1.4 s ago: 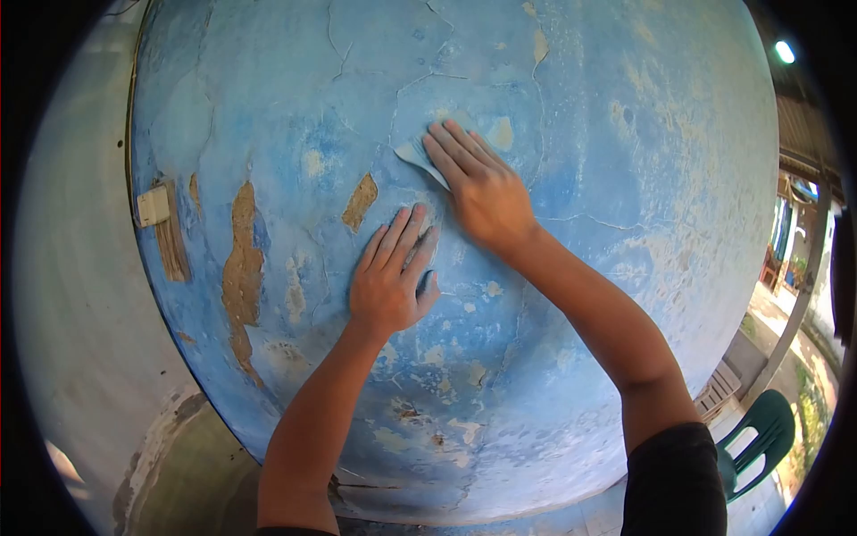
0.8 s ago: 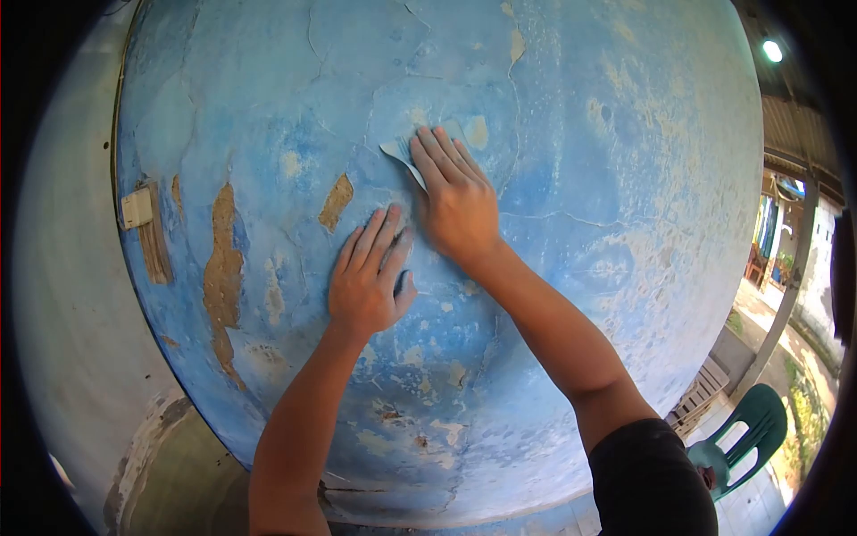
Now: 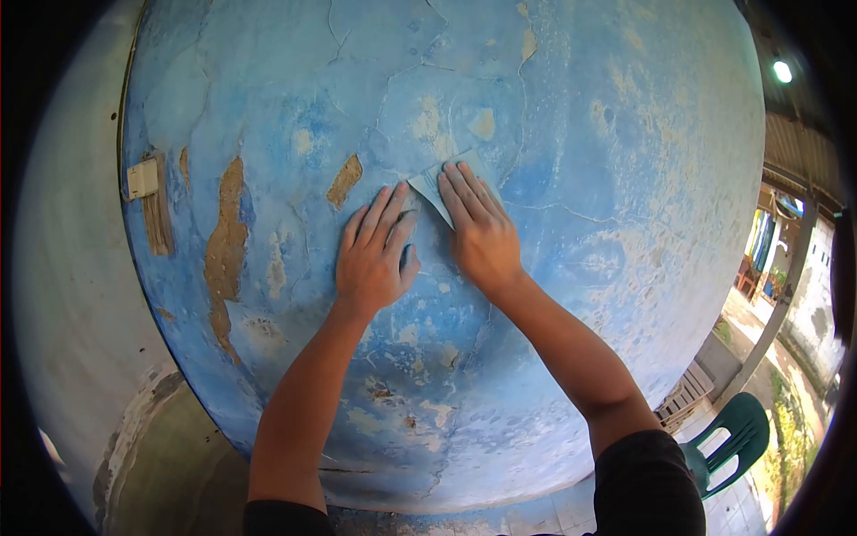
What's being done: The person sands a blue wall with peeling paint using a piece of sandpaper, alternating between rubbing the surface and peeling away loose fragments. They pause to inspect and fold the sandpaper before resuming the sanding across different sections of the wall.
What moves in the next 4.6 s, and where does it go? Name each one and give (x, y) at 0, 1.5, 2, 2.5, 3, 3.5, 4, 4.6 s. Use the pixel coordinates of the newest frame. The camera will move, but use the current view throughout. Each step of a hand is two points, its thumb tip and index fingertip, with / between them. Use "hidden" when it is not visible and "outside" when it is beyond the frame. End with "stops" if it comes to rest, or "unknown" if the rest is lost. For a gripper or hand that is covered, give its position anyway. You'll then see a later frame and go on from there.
dusty light blue sandpaper: (450, 186) (431, 158) (419, 159) (440, 145) (446, 154) (469, 98) (426, 174) (448, 124)
left hand: (405, 248)/(410, 213) (400, 242)/(405, 216) (397, 242)/(404, 218) (393, 247)/(399, 223) stops
right hand: (456, 210)/(447, 174) (448, 180)/(429, 151) (441, 167)/(419, 144) (458, 160)/(439, 132) (461, 165)/(434, 143) (472, 113)/(466, 84) (440, 197)/(415, 166) (467, 144)/(442, 115)

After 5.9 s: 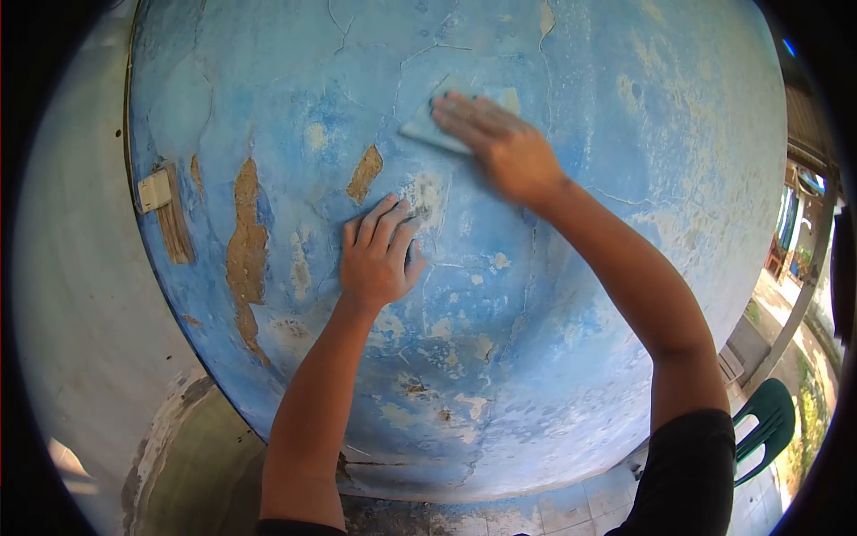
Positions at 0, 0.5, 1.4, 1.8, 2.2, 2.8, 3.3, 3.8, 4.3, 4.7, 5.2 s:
dusty light blue sandpaper: (447, 121) (446, 97) (416, 168) (423, 165) (456, 111) (438, 132) (399, 317) (383, 427) (391, 439) (397, 454) (394, 450)
left hand: (409, 241)/(411, 226) (409, 239)/(414, 222) (408, 239)/(410, 223) (408, 240)/(410, 223) (404, 240)/(408, 224) (403, 241)/(405, 224) (366, 326)/(370, 321) (395, 438)/(387, 418) (390, 452)/(384, 444) (400, 465)/(388, 450) (396, 458)/(393, 455)
right hand: (468, 136)/(437, 110) (456, 124)/(431, 96) (434, 187)/(403, 167) (441, 182)/(404, 167) (466, 143)/(439, 115) (457, 157)/(430, 127) (410, 321)/(409, 308) (396, 430)/(392, 420) (413, 450)/(418, 401) (405, 459)/(409, 419) (431, 450)/(429, 414)

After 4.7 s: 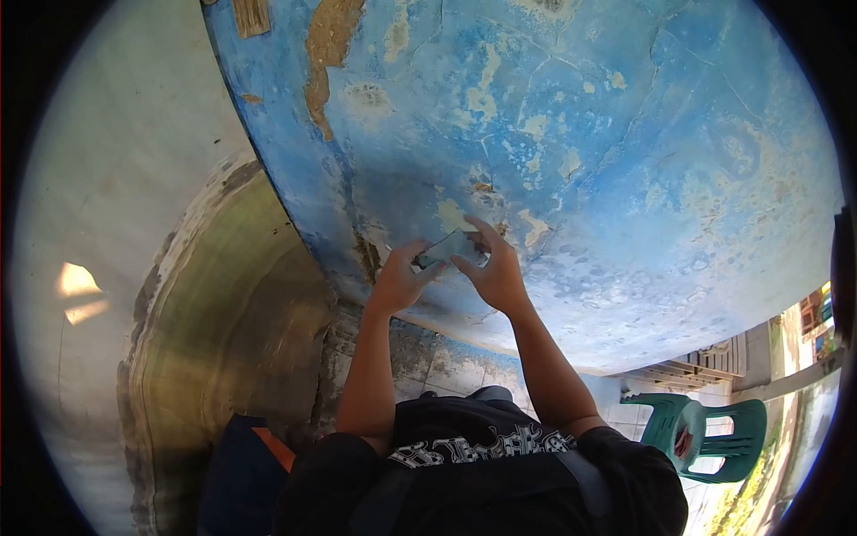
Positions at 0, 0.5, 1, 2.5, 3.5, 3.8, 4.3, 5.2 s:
dusty light blue sandpaper: (446, 251) (443, 247) (450, 241) (449, 239) (475, 248) (479, 232) (497, 187) (477, 169)
left hand: (446, 264)/(436, 247) (444, 256)/(440, 254) (436, 251)/(434, 230) (445, 251)/(443, 237) (466, 259)/(464, 251) (464, 241)/(462, 220) (502, 202)/(480, 171) (471, 197)/(474, 184)
right hand: (455, 257)/(471, 214) (482, 257)/(493, 217) (457, 253)/(464, 241) (470, 247)/(487, 214) (488, 249)/(518, 198) (490, 239)/(489, 227) (522, 200)/(532, 185) (497, 175)/(491, 171)

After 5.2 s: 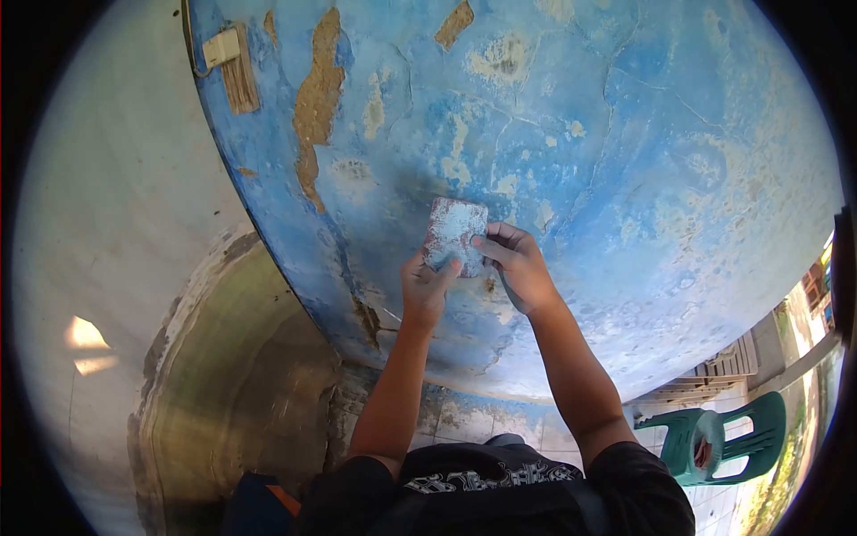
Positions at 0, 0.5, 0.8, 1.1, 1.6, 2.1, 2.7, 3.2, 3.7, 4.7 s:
dusty light blue sandpaper: (455, 236) (410, 36) (418, 19) outside outside outside outside outside outside outside
left hand: (453, 262)/(454, 249) (424, 53)/(421, 40) (408, 34)/(424, 8) outside outside outside outside (426, 2)/outside outside outside
right hand: (473, 239)/(468, 236) (486, 97)/(484, 51) (526, 41)/(514, 2) (503, 12)/outside (498, 12)/outside (498, 10)/outside (504, 16)/outside (501, 9)/outside outside outside

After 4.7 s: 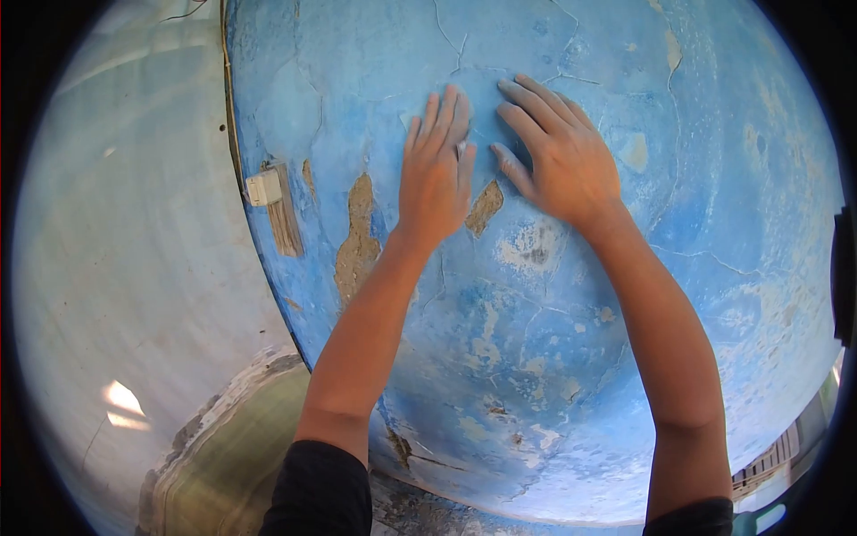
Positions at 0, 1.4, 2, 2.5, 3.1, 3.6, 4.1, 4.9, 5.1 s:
dusty light blue sandpaper: (437, 121) (446, 170) (459, 171) (446, 167) (445, 157) (433, 150) (447, 173) (438, 156) (441, 161)
left hand: (471, 145)/(464, 100) (458, 195)/(459, 154) (467, 195)/(478, 162) (450, 191)/(461, 153) (448, 184)/(470, 150) (439, 176)/(450, 143) (452, 194)/(462, 160) (445, 185)/(455, 151) (442, 176)/(441, 140)
right hand: (504, 144)/(511, 112) (499, 147)/(511, 123) (495, 144)/(498, 107) (495, 147)/(500, 108) (495, 145)/(498, 110) (501, 133)/(503, 113) (506, 132)/(506, 112) (505, 133)/(505, 115) (500, 144)/(500, 126)

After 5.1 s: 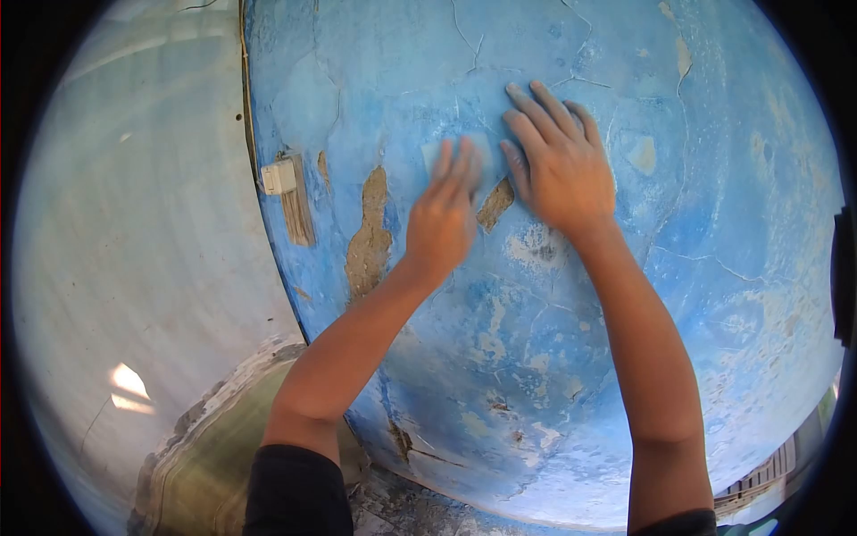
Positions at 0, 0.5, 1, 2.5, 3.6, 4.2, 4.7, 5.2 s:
dusty light blue sandpaper: (455, 157) (443, 143) (425, 122) (482, 157) (466, 150) (477, 162) (447, 149) (452, 150)
left hand: (455, 172)/(456, 137) (446, 168)/(447, 127) (417, 159)/(437, 128) (491, 191)/(499, 154) (461, 170)/(463, 139) (470, 190)/(480, 153) (456, 174)/(448, 141) (459, 182)/(464, 149)
right hand: (513, 143)/(513, 125) (512, 164)/(504, 136) (537, 167)/(533, 124) (545, 160)/(543, 130) (529, 184)/(534, 141) (527, 186)/(535, 145) (529, 187)/(537, 150) (532, 186)/(542, 150)

